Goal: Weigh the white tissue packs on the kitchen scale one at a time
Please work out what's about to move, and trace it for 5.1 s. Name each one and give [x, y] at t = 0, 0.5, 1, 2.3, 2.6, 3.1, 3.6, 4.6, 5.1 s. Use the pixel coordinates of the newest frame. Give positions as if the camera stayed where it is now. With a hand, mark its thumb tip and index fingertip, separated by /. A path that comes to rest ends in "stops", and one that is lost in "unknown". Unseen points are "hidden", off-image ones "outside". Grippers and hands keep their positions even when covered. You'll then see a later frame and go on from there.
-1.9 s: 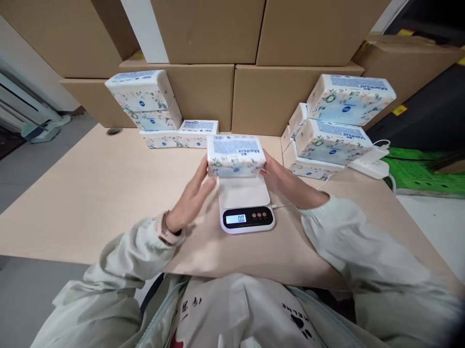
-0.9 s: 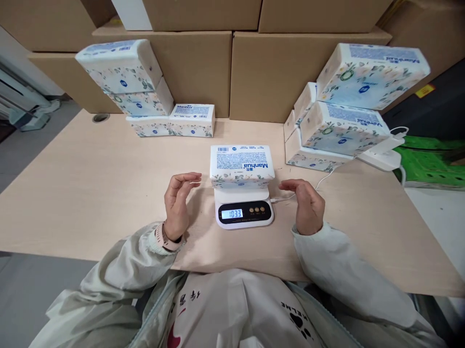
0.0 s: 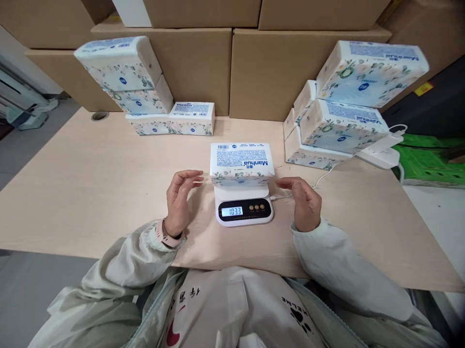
white tissue pack: [242, 163] [242, 163] [242, 164] [379, 92] [385, 91] stops
white tissue pack: [192, 118] [192, 118] [192, 118] [192, 118] [194, 118] [202, 127] [208, 124] [245, 166] [245, 166]
left hand: [191, 176]/[197, 174] [191, 176]/[196, 174] [200, 172]/[221, 163] [331, 105]/[324, 81] [192, 97]/[192, 99] [204, 120]/[203, 117] [168, 111]/[198, 119] [182, 171]/[190, 166] [178, 173]/[193, 169]

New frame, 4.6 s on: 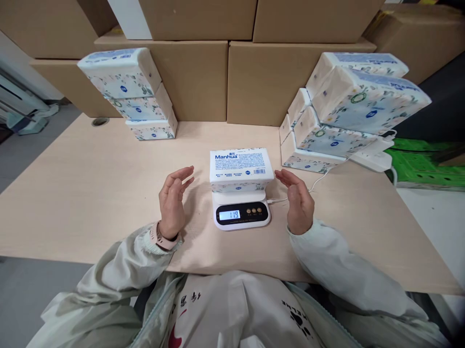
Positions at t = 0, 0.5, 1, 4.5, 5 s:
white tissue pack: [121, 72] [121, 72] [121, 72] hidden [217, 134]
right hand: [290, 186]/[281, 170] [291, 185]/[281, 172] [281, 189]/[281, 168] unknown

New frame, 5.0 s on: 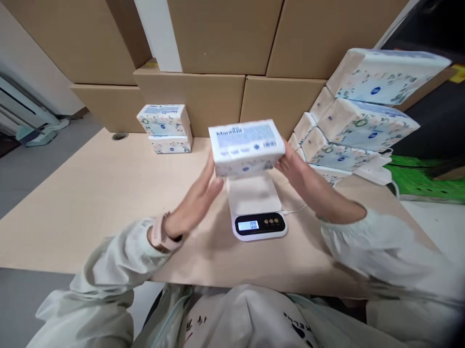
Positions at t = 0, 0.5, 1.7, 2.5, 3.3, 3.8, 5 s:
white tissue pack: [246, 148] [258, 179] [258, 179] [258, 179] [258, 179] [442, 92] [403, 94]
left hand: [225, 176]/[235, 154] [224, 195]/[222, 177] [212, 186]/[216, 184] [213, 186]/[218, 187] [220, 176]/[227, 170] [401, 105]/[366, 145] unknown
right hand: [286, 151]/[265, 132] [303, 194]/[295, 174] [309, 198]/[295, 186] [308, 198]/[291, 188] [289, 191]/[284, 173] [348, 184]/[307, 172] [302, 114]/[278, 116]

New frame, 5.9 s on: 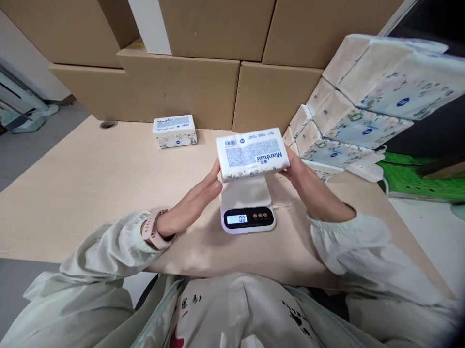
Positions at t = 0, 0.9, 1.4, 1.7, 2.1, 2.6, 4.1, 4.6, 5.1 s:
white tissue pack: [252, 155] [247, 174] [247, 174] [247, 174] [247, 174] [247, 174] [261, 141] [265, 134] [269, 134]
left hand: [222, 189]/[236, 165] [196, 185]/[207, 175] [195, 185]/[206, 180] [196, 185]/[206, 181] [196, 186]/[207, 182] [195, 188]/[209, 176] unknown
right hand: [292, 152]/[267, 138] [308, 188]/[291, 177] [305, 189]/[287, 180] [303, 189]/[285, 181] [300, 191]/[281, 180] [293, 194]/[279, 178] [264, 156]/[281, 132] [266, 137]/[265, 128] [211, 119]/[211, 129]

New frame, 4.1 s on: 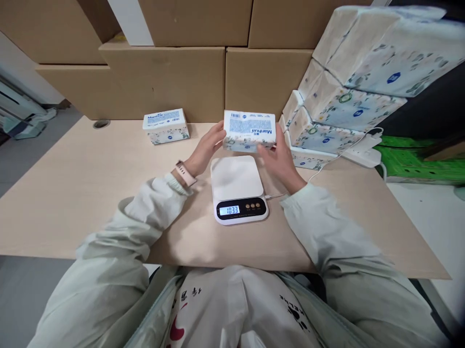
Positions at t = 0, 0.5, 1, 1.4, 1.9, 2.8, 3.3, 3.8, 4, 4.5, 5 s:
white tissue pack: [249, 130] [255, 123] stops
white tissue pack: [166, 127] [166, 127] [168, 126] [193, 126] [240, 170] stops
right hand: [254, 146]/[271, 120] [257, 126]/[257, 117] [199, 111]/[202, 122] [214, 116]/[203, 120] [271, 172]/[268, 156] [282, 180]/[273, 169] [282, 181]/[272, 169] [280, 180]/[270, 169] [280, 180]/[270, 169] [286, 177]/[276, 168] [287, 177]/[277, 169]

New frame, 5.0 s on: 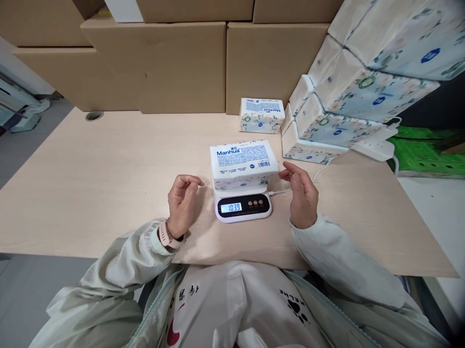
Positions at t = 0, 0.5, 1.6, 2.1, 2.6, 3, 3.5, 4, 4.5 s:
white tissue pack: [413, 37] [413, 37] [413, 37] [448, 26] [292, 148] [244, 166] stops
white tissue pack: [244, 164] [244, 164] [272, 94] stops
left hand: [197, 179]/[198, 184] [209, 184]/[206, 160] [257, 102]/[252, 79] unknown
right hand: [294, 174]/[282, 164] [268, 176]/[270, 160] [349, 122]/[368, 88] outside unknown

